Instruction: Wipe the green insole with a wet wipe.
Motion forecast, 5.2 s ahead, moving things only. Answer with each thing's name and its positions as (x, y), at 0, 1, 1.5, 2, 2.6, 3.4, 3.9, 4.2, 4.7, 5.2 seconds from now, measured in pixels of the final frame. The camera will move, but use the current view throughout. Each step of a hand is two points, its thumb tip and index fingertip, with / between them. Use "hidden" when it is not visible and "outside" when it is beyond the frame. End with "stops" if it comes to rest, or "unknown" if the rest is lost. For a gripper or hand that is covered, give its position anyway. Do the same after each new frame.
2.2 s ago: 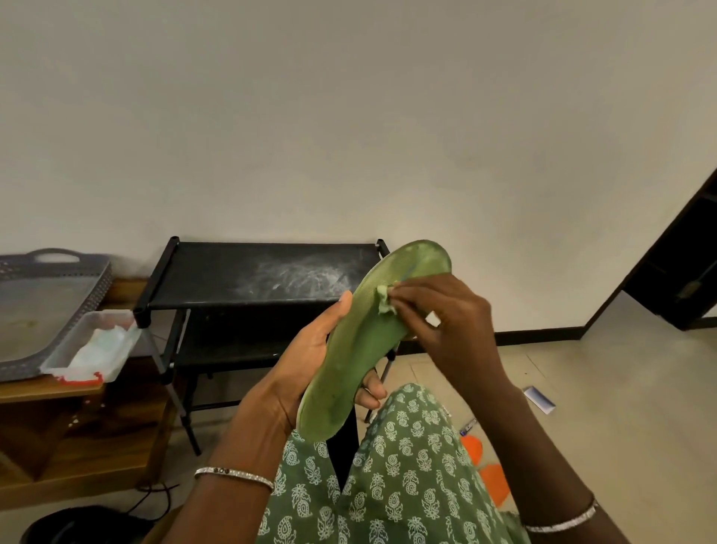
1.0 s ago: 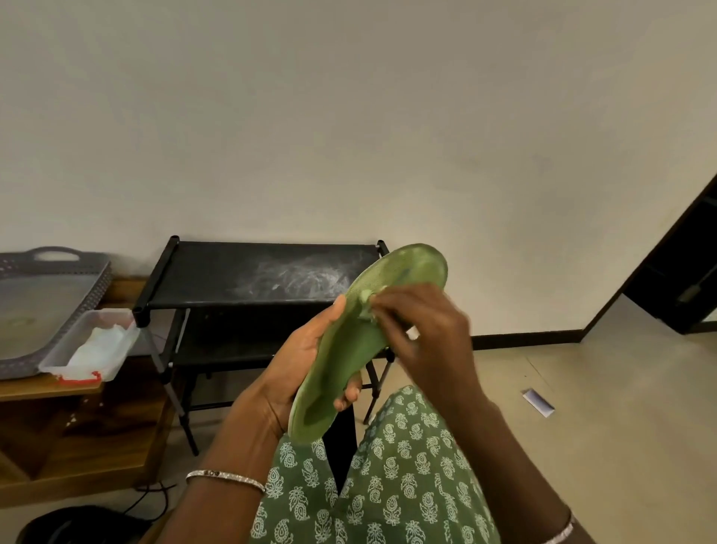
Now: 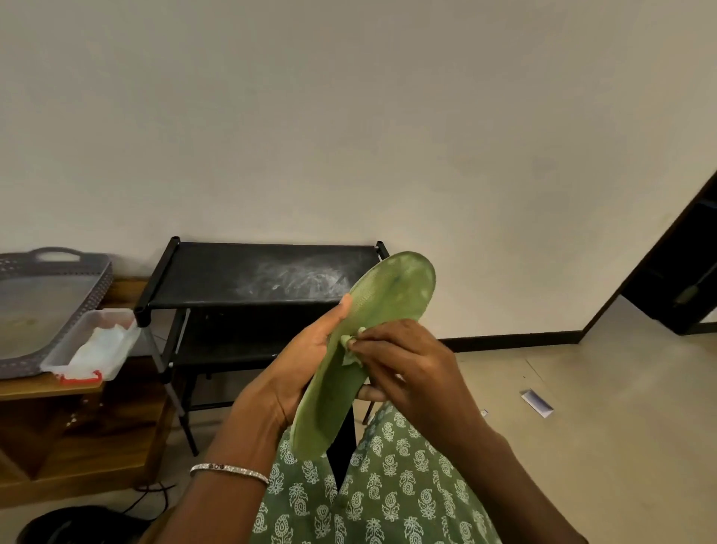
dark green insole: (353, 348) (359, 353) (357, 354) (361, 355) (360, 356) (353, 362) (347, 361) (364, 362) stops
crumpled pale green wet wipe: (351, 348) (402, 329) (364, 320) (380, 317) (412, 293) (351, 329) (346, 329) (387, 294) (390, 292) (400, 281)
left hand: (357, 297)/(405, 327) (358, 301)/(400, 323) (358, 301)/(398, 331) (363, 303)/(406, 329) (359, 304)/(403, 325) (358, 296)/(408, 352) (344, 293)/(401, 335) (354, 300)/(409, 321) (354, 301)/(410, 325) (349, 301)/(405, 322)
right hand: (365, 359)/(358, 343) (414, 333)/(407, 321) (378, 328)/(372, 314) (393, 324)/(389, 313) (422, 300)/(419, 287) (364, 337)/(359, 321) (358, 342)/(353, 324) (399, 299)/(397, 283) (399, 301)/(399, 285) (410, 288)/(411, 276)

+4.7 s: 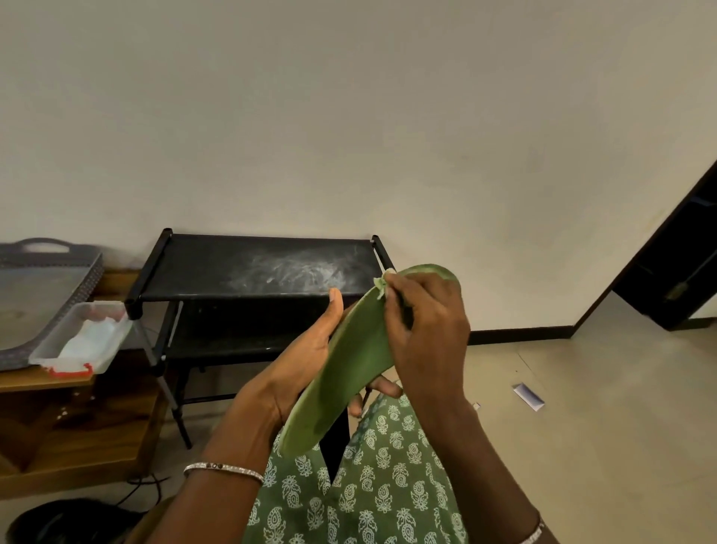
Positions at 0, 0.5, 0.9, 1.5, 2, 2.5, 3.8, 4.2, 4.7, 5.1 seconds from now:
dark green insole: (356, 354) (354, 355) (347, 344) (329, 320) (320, 312) (322, 312) (341, 331) (346, 334) (339, 349) (338, 358)
crumpled pale green wet wipe: (383, 284) (393, 274) (363, 295) (306, 376) (308, 377) (312, 359) (333, 339) (353, 299) (354, 318) (361, 327)
left hand: (347, 293)/(403, 317) (343, 293)/(398, 314) (332, 286)/(390, 311) (302, 278)/(362, 297) (296, 275)/(348, 285) (293, 276)/(349, 285) (325, 287)/(374, 306) (337, 291)/(375, 303) (340, 290)/(380, 309) (345, 298)/(384, 322)
right hand: (392, 293)/(392, 277) (404, 280)/(405, 268) (373, 302)/(375, 289) (318, 397)/(309, 373) (313, 390)/(311, 368) (322, 365)/(318, 348) (329, 349)/(333, 339) (357, 307)/(360, 299) (362, 325)/(358, 312) (376, 333)/(366, 323)

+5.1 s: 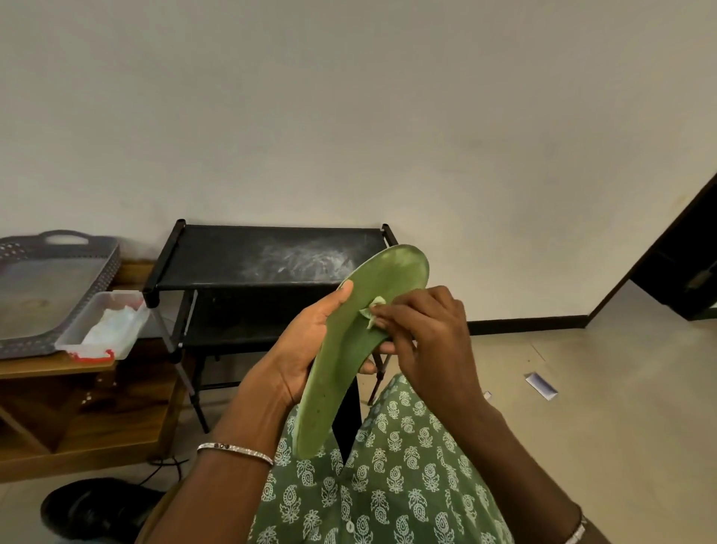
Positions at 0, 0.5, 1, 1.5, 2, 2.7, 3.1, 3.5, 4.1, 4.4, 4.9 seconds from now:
crumpled pale green wet wipe: (372, 312) (375, 314) (372, 287) (370, 285) (389, 283) (413, 269) (414, 270) (413, 268) (396, 285) (384, 299) (373, 301)
left hand: (357, 283)/(395, 307) (356, 285)/(398, 309) (367, 288)/(400, 304) (370, 293)/(396, 292) (371, 294)/(396, 278) (372, 293)/(397, 279) (370, 293)/(394, 278) stops
right hand: (387, 317)/(377, 308) (395, 320)/(383, 311) (386, 292)/(382, 277) (385, 293)/(381, 275) (405, 290)/(400, 274) (427, 273)/(418, 259) (428, 272)/(422, 258) (424, 274)/(421, 262) (404, 294)/(399, 284) (392, 305)/(391, 296) (381, 305)/(380, 296)

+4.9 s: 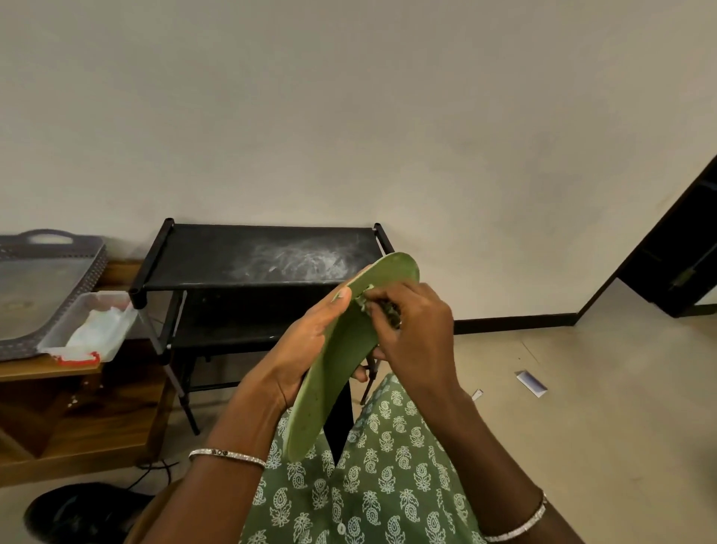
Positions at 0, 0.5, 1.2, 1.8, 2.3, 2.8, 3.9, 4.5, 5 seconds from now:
dark green insole: (342, 349) (344, 353) (340, 349) (336, 300) (399, 288) (461, 307) (483, 519) (486, 511) (486, 511)
light green insole with blue mark: hidden hidden hidden (532, 528) (532, 528) (532, 528) (532, 528) (525, 532) (526, 498)
crumpled pale green wet wipe: (364, 301) (403, 293) (377, 290) (337, 355) (404, 285) (465, 291) (567, 497) (589, 507) (591, 502)
left hand: (356, 292)/(379, 277) (355, 297)/(383, 285) (351, 290)/(379, 288) (303, 255)/(352, 256) (381, 248)/(417, 261) (456, 269)/(481, 286) (493, 484)/(491, 488) outside (522, 516)/(503, 508)
right hand: (371, 305)/(370, 296) (412, 292)/(409, 284) (388, 296)/(382, 284) (345, 365)/(338, 348) (414, 292)/(409, 283) (475, 295)/(470, 287) (572, 500)/(573, 494) (594, 510)/(597, 505) (596, 504)/(599, 499)

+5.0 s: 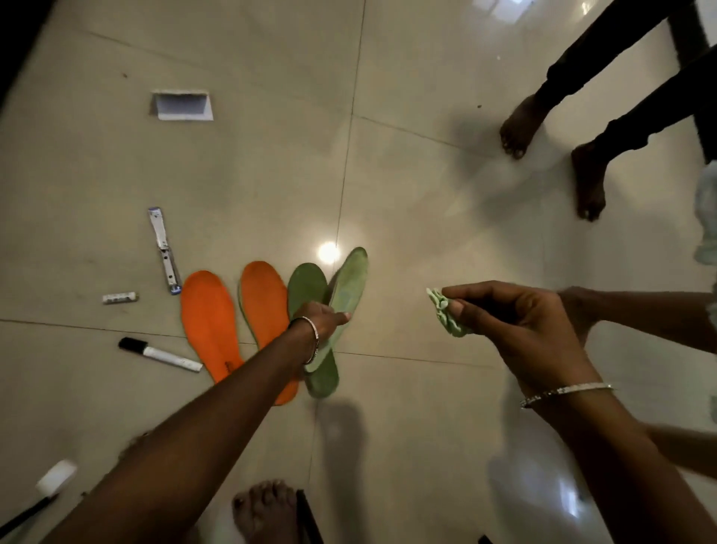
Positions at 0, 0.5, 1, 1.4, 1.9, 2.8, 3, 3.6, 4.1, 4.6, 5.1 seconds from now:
light green insole with blue mark: (341, 305) (308, 315) hidden hidden hidden hidden hidden hidden hidden hidden hidden
crumpled pale green wet wipe: (446, 312) (442, 355) hidden hidden hidden hidden hidden hidden hidden hidden hidden
left hand: (351, 319)/(327, 325) (265, 286)/(278, 279) unknown
right hand: (453, 308)/(449, 293) (454, 351)/(453, 328) unknown

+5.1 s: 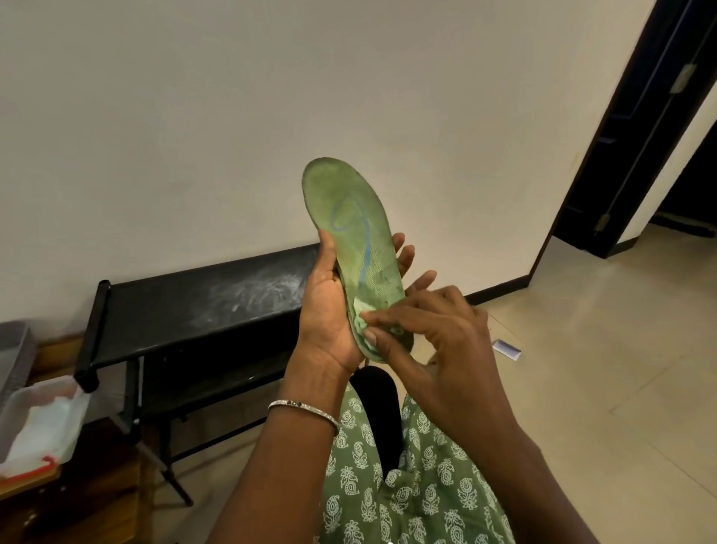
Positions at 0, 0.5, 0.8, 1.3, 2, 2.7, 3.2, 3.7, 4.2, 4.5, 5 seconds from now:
light green insole with blue mark: (362, 257) (366, 262) (368, 272) (360, 264) (350, 279) (327, 286) (341, 277) (335, 273) (345, 282) (348, 284) (351, 286)
crumpled pale green wet wipe: (367, 322) (367, 321) (367, 308) (365, 291) (372, 312) (369, 345) (380, 322) (366, 325) (358, 325) (357, 363) (349, 356)
left hand: (332, 224)/(403, 237) (337, 230)/(405, 241) (344, 244)/(408, 258) (337, 246)/(394, 250) (326, 258)/(376, 261) (288, 257)/(360, 248) (303, 245)/(374, 246) (296, 250)/(374, 248) (312, 258)/(395, 270) (317, 258)/(398, 267) (319, 260)/(396, 269)
right hand: (369, 329)/(363, 314) (367, 328)/(365, 313) (366, 311)/(365, 298) (366, 294)/(364, 284) (378, 316)/(375, 306) (374, 354)/(372, 340) (385, 327)/(388, 316) (369, 328)/(373, 320) (360, 336)/(363, 324) (361, 368)/(356, 349) (353, 357)/(350, 342)

